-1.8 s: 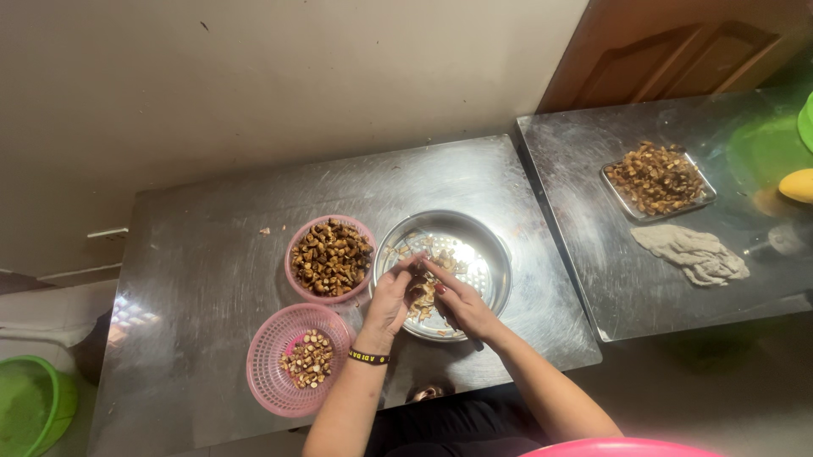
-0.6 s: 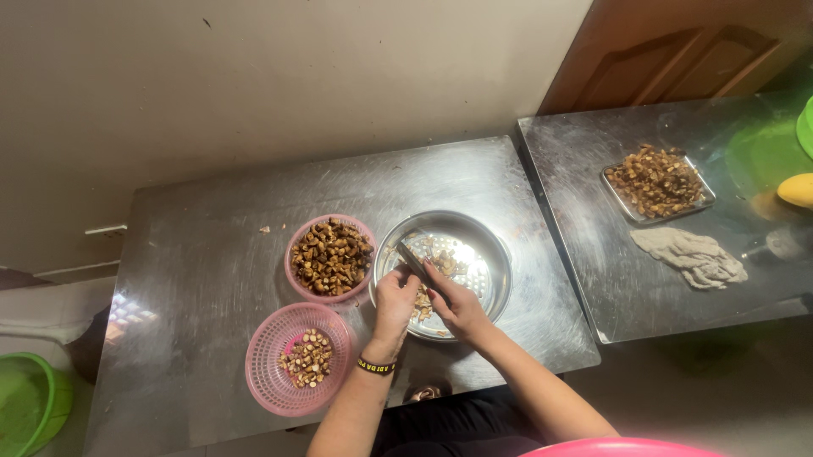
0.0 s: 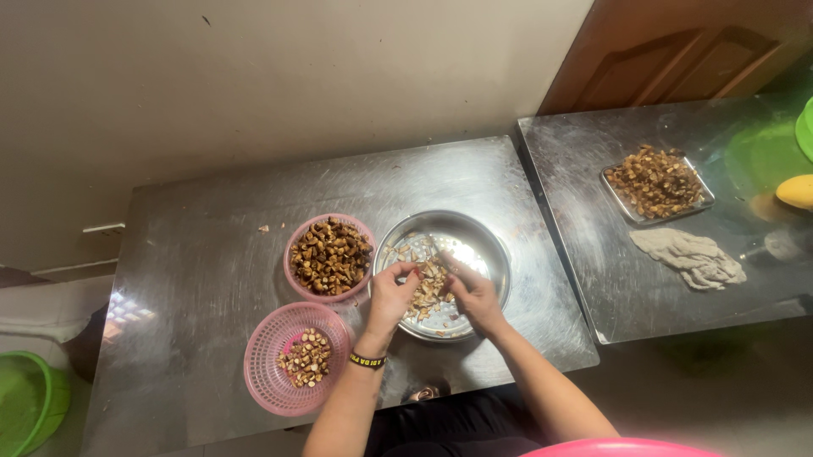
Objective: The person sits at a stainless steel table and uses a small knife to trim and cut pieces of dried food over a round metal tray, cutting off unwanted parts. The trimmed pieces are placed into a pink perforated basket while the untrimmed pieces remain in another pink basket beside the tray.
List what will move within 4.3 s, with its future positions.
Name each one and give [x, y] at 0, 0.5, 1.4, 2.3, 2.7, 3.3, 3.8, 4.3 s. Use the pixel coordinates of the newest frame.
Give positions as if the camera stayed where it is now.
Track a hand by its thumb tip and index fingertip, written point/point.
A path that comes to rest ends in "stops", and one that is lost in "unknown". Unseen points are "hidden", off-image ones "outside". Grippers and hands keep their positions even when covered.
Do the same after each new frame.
small knife: [456, 287] [439, 293] [440, 292] [457, 291] [456, 292] [451, 296] stops
right hand: [446, 275]/[441, 249] [433, 297]/[426, 263] [436, 298]/[426, 263] [456, 277]/[437, 271] [457, 286]/[441, 259] [445, 286]/[436, 259] [438, 296]/[430, 266] [439, 302]/[429, 267]

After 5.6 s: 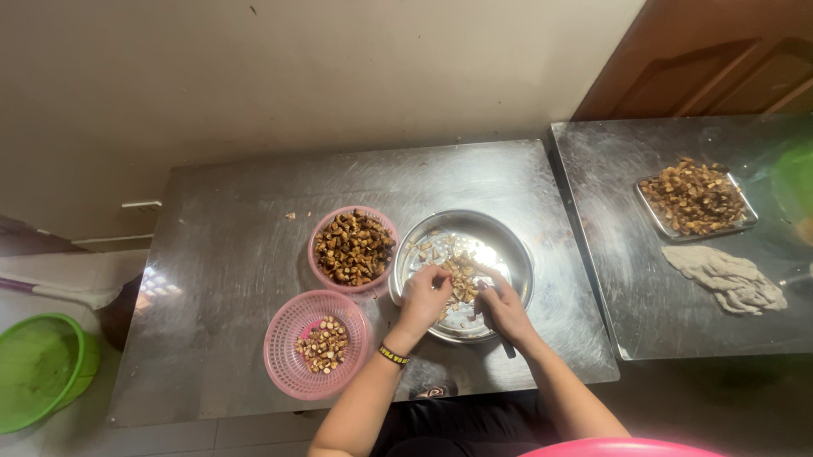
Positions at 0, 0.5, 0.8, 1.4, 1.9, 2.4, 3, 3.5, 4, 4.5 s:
small knife: [484, 300] [486, 303] [481, 304] [449, 308] [429, 306] [416, 323] [417, 318] [450, 304] [473, 306] [474, 305]
brown dried food piece: hidden hidden hidden [390, 258] [391, 284] [388, 309] [383, 297] [426, 281] [447, 267] [440, 268]
left hand: [451, 277]/[450, 272] [409, 242]/[411, 236] [378, 230]/[383, 220] [395, 258]/[398, 247] [402, 291]/[410, 275] [391, 312]/[390, 305] [387, 297]/[387, 284] [435, 278]/[443, 261] [445, 274]/[449, 259] [436, 265]/[447, 252]
right hand: [480, 283]/[473, 259] [481, 288]/[477, 259] [478, 292]/[469, 264] [444, 298]/[434, 269] [426, 314]/[418, 276] [411, 318]/[403, 303] [415, 308]/[394, 285] [443, 306]/[444, 273] [467, 286]/[460, 261] [464, 297]/[456, 261]

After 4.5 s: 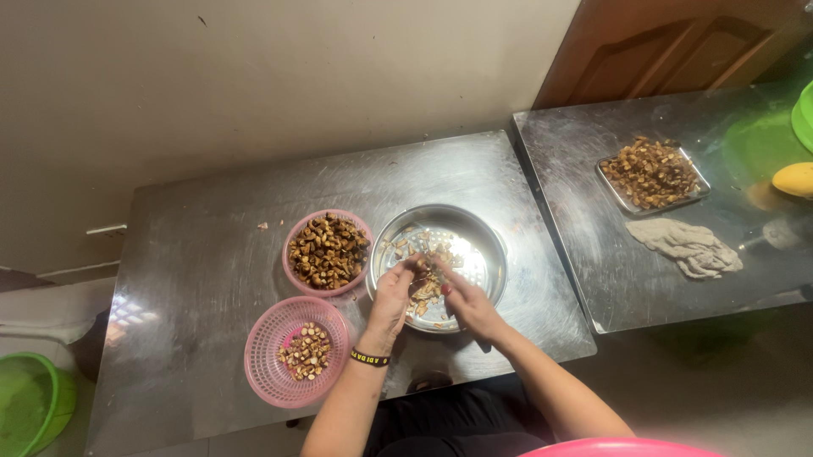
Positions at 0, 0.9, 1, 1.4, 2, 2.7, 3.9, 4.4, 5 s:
small knife: [455, 297] [453, 296] [436, 292] [437, 286] [444, 290] [460, 288] [464, 290] [456, 288] [428, 300]
brown dried food piece: hidden hidden hidden hidden hidden hidden hidden [316, 244] [399, 270]
left hand: [414, 262]/[424, 248] [414, 260]/[422, 249] [416, 263]/[426, 250] [422, 264]/[432, 253] [415, 256]/[424, 249] [411, 257]/[421, 248] [385, 251]/[389, 237] [321, 238]/[317, 228] [401, 270]/[401, 254]
right hand: [444, 290]/[433, 255] [440, 282]/[435, 251] [432, 295]/[423, 259] [428, 288]/[426, 261] [436, 287]/[429, 251] [448, 266]/[441, 241] [457, 273]/[449, 247] [453, 275]/[435, 263] [427, 295]/[415, 269]

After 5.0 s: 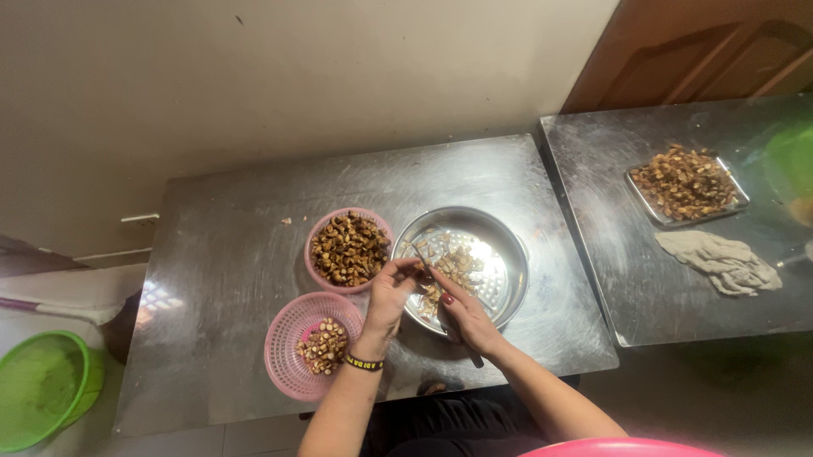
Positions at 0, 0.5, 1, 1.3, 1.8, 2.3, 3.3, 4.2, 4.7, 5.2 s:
small knife: [446, 302] [446, 295] [473, 293] [450, 290] [464, 287] [453, 286] [477, 288] [457, 285] [464, 294] [465, 293]
brown dried food piece: [418, 270] [423, 275] [435, 264] [424, 270] [439, 264] [428, 268] [437, 259] [433, 266] stops
left hand: [420, 271]/[421, 255] [430, 273]/[435, 259] [432, 267]/[436, 255] [432, 266]/[438, 253] [437, 265]/[441, 252] [436, 264]/[442, 252] [433, 258]/[438, 247] [440, 260]/[450, 250] stops
right hand: [445, 297]/[433, 270] [447, 303]/[442, 266] [468, 274]/[459, 249] [446, 297]/[444, 263] [464, 275]/[450, 259] [446, 291]/[447, 259] [473, 266]/[463, 246] [451, 287]/[450, 257] [458, 291]/[451, 253] [455, 278]/[445, 256]

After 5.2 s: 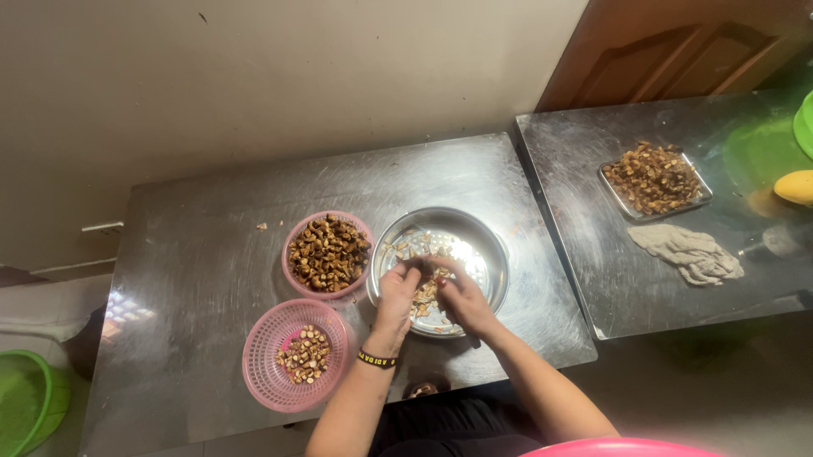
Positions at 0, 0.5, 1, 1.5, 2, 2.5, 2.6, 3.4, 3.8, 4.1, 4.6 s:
small knife: [447, 293] [437, 285] [456, 287] [438, 279] [438, 290] [445, 287] [448, 286] [463, 299] [457, 298] [453, 300] [450, 301]
left hand: [421, 261]/[428, 251] [415, 258]/[427, 250] [413, 256]/[422, 248] [423, 259]/[433, 253] [416, 258]/[426, 249] [424, 260]/[433, 251] [424, 257]/[431, 252] [358, 247]/[359, 243] [332, 256]/[325, 246] [325, 253]/[323, 237] [334, 251]/[328, 242]
right hand: [437, 279]/[426, 256] [431, 289]/[427, 256] [444, 275]/[438, 246] [430, 285]/[429, 255] [433, 290]/[427, 256] [437, 275]/[424, 255] [445, 273]/[429, 255] [453, 285]/[443, 262] [452, 289]/[440, 261] [447, 291]/[436, 264] [445, 292]/[433, 267]

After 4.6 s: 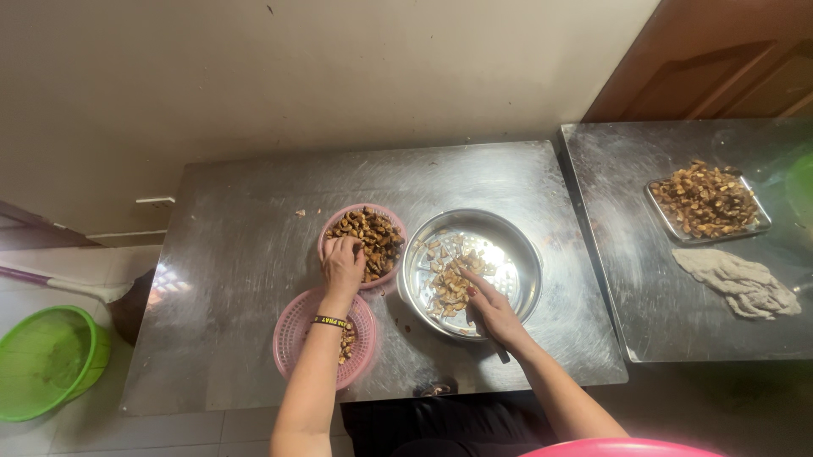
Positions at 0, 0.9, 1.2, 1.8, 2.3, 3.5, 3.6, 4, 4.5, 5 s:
small knife: [475, 305] [425, 318] [426, 315] [435, 303] [422, 323] [469, 298] [469, 297] [469, 295] [476, 299] [466, 293]
brown dried food piece: [357, 245] [392, 299] [397, 304] [396, 287] [385, 291] [450, 267] stops
left hand: [366, 243]/[361, 234] [399, 300]/[405, 284] [400, 299]/[403, 288] [393, 289]/[395, 276] [383, 292]/[384, 278] [453, 268]/[459, 255] [453, 266]/[458, 255] [451, 266]/[458, 257] stops
right hand: [472, 295]/[461, 269] [420, 323]/[408, 288] [417, 321]/[410, 288] [435, 293]/[416, 280] [415, 308]/[397, 286] [461, 286]/[454, 257] [467, 282]/[457, 260] [468, 284]/[457, 261] [472, 282]/[464, 254] [463, 295]/[460, 258]

